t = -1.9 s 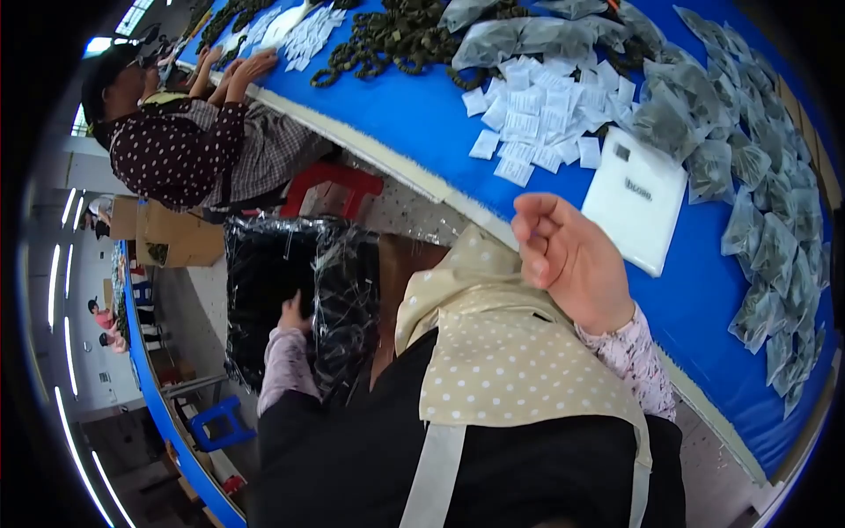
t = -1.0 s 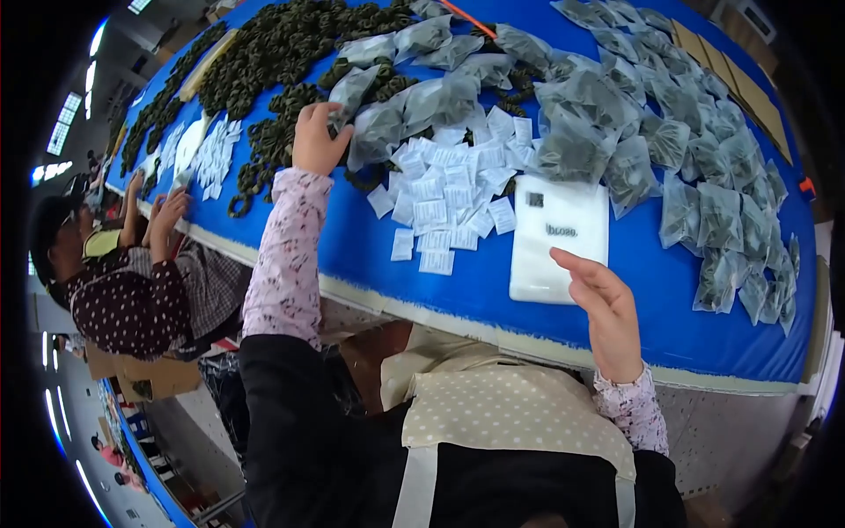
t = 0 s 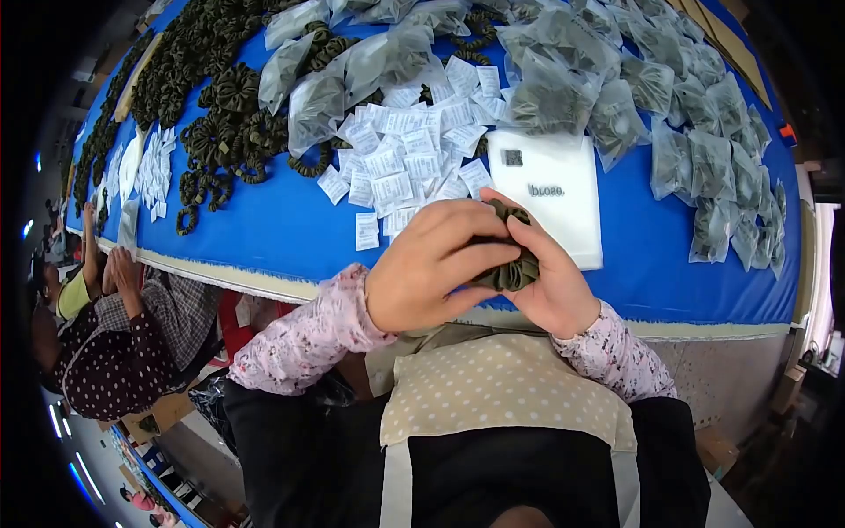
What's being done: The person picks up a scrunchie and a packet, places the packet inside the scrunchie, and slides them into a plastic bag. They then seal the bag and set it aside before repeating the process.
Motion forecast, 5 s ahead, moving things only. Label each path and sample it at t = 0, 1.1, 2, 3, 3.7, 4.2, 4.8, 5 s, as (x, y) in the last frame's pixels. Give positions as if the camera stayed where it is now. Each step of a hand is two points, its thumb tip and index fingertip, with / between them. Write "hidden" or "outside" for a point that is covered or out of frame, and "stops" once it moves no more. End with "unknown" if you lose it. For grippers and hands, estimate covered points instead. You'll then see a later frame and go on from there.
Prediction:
olive green scrunchie bunch: (508, 251) (561, 266) (540, 266) (591, 289) (593, 293) (575, 282) (582, 238) (580, 253)
small white packet: hidden (559, 250) (550, 268) (584, 288) (593, 300) (574, 267) (581, 221) (582, 237)
frosted plastic bag: (545, 195) (545, 195) (545, 195) (545, 195) (545, 195) (555, 195) (538, 202) (543, 223)
left hand: (474, 270)/(507, 247) (535, 285)/(560, 256) (301, 182)/(296, 162) (578, 328)/(587, 303) (524, 260)/(553, 232) (532, 280)/(584, 237) (552, 284)/(591, 245) (544, 287)/(582, 247)
right hand: (515, 222)/(485, 195) (561, 249)/(547, 213) (553, 254)/(538, 221) (595, 282)/(583, 242) (609, 289)/(592, 255) (584, 257)/(563, 257) (601, 228)/(580, 222) (605, 260)/(586, 254)

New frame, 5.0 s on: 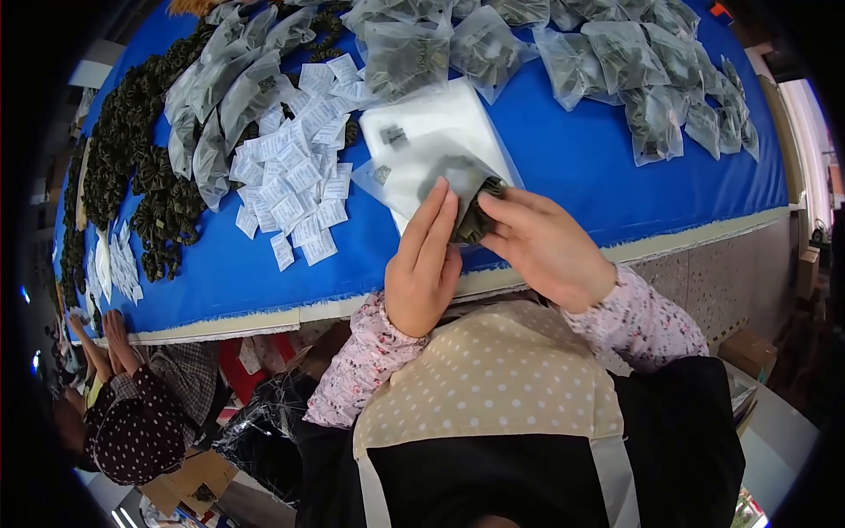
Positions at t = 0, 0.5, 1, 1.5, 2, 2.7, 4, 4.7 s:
olive green scrunchie bunch: (462, 198) (438, 166) (414, 166) (414, 169) (416, 168) (411, 169) (406, 171) (404, 173)
small white packet: (458, 181) (433, 159) (412, 159) (412, 159) (412, 159) (406, 158) (406, 167) (405, 172)
frosted plastic bag: (429, 182) (438, 175) (417, 182) (415, 179) (417, 181) (416, 188) (411, 180) (409, 178)
left hand: (448, 247)/(459, 191) (458, 267)/(488, 220) (395, 257)/(370, 218) (395, 261)/(373, 226) (399, 255)/(370, 216) (385, 240)/(349, 209) (389, 252)/(388, 249) (366, 212)/(360, 209)
right hand: (488, 196)/(467, 196) (470, 197)/(448, 199) (462, 258)/(445, 241) (417, 263)/(417, 251) (421, 266)/(424, 260) (476, 240)/(489, 233) (484, 215)/(489, 210) (445, 164)/(452, 150)

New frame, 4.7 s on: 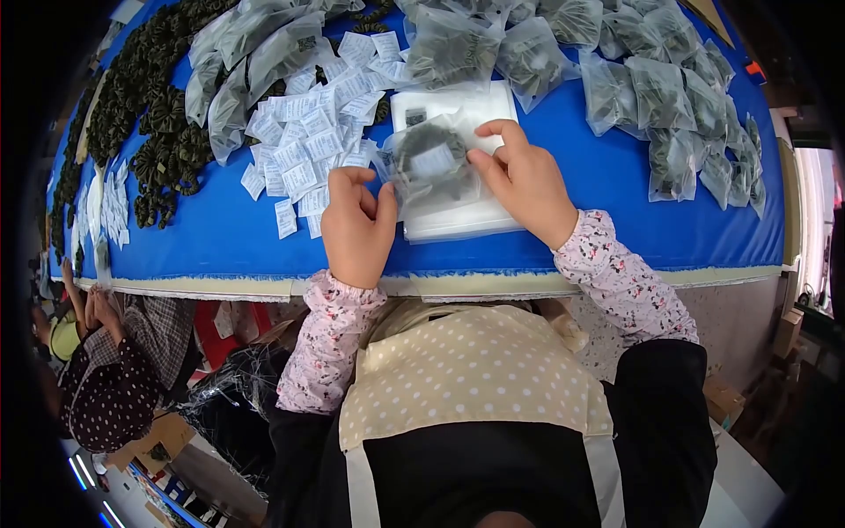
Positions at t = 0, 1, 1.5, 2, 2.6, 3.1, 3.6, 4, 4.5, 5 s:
olive green scrunchie bunch: (430, 162) (413, 197) (429, 211) hidden hidden hidden hidden hidden hidden hidden
small white packet: (432, 162) (403, 213) (429, 227) hidden hidden hidden hidden hidden hidden hidden
frosted plastic bag: (433, 169) (427, 208) (438, 216) (706, 72) hidden hidden hidden hidden hidden hidden
olive green scrunchie pair: hidden hidden hidden hidden (195, 144) (174, 166) (155, 158) (310, 190) (385, 188) (411, 181)
small white packet: hidden hidden hidden hidden hidden hidden (334, 179) (358, 184) (407, 198) hidden
left hand: (383, 195)/(378, 190) (386, 236)/(378, 173) (411, 243)/(406, 179) (195, 156)/(182, 148) (194, 147)/(189, 135) (145, 164)/(150, 172) (116, 184)/(130, 168) (257, 206)/(272, 209) (370, 218)/(373, 213) (384, 197)/(382, 140)
right hand: (474, 162)/(483, 150) (544, 175)/(553, 117) (482, 212)/(471, 212) (701, 147)/(679, 111) (592, 146)/(576, 126) (485, 163)/(470, 147) (340, 188)/(332, 162) (350, 191)/(353, 173) (423, 204)/(430, 198) (418, 221)/(429, 209)

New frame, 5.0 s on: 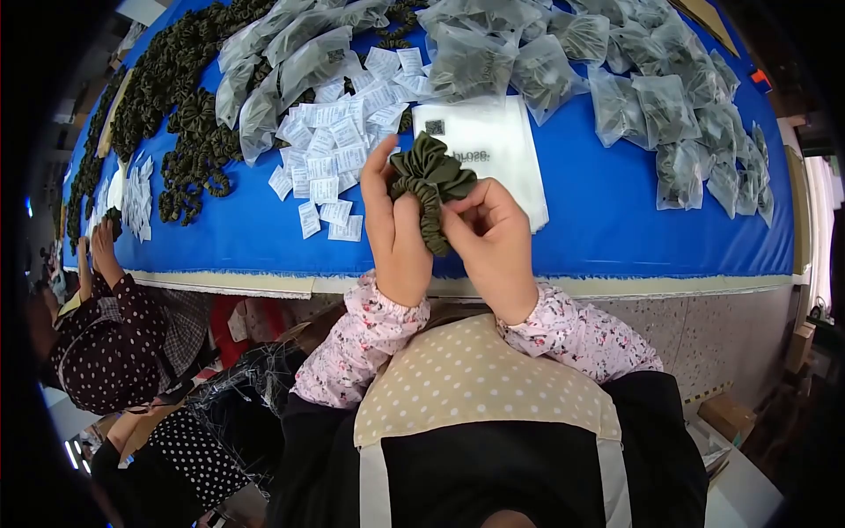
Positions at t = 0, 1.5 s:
olive green scrunchie pair: (430, 182) (523, 258)
left hand: (406, 195)/(405, 145) (455, 227)/(469, 196)
right hand: (435, 218)/(446, 208) (531, 255)/(524, 217)

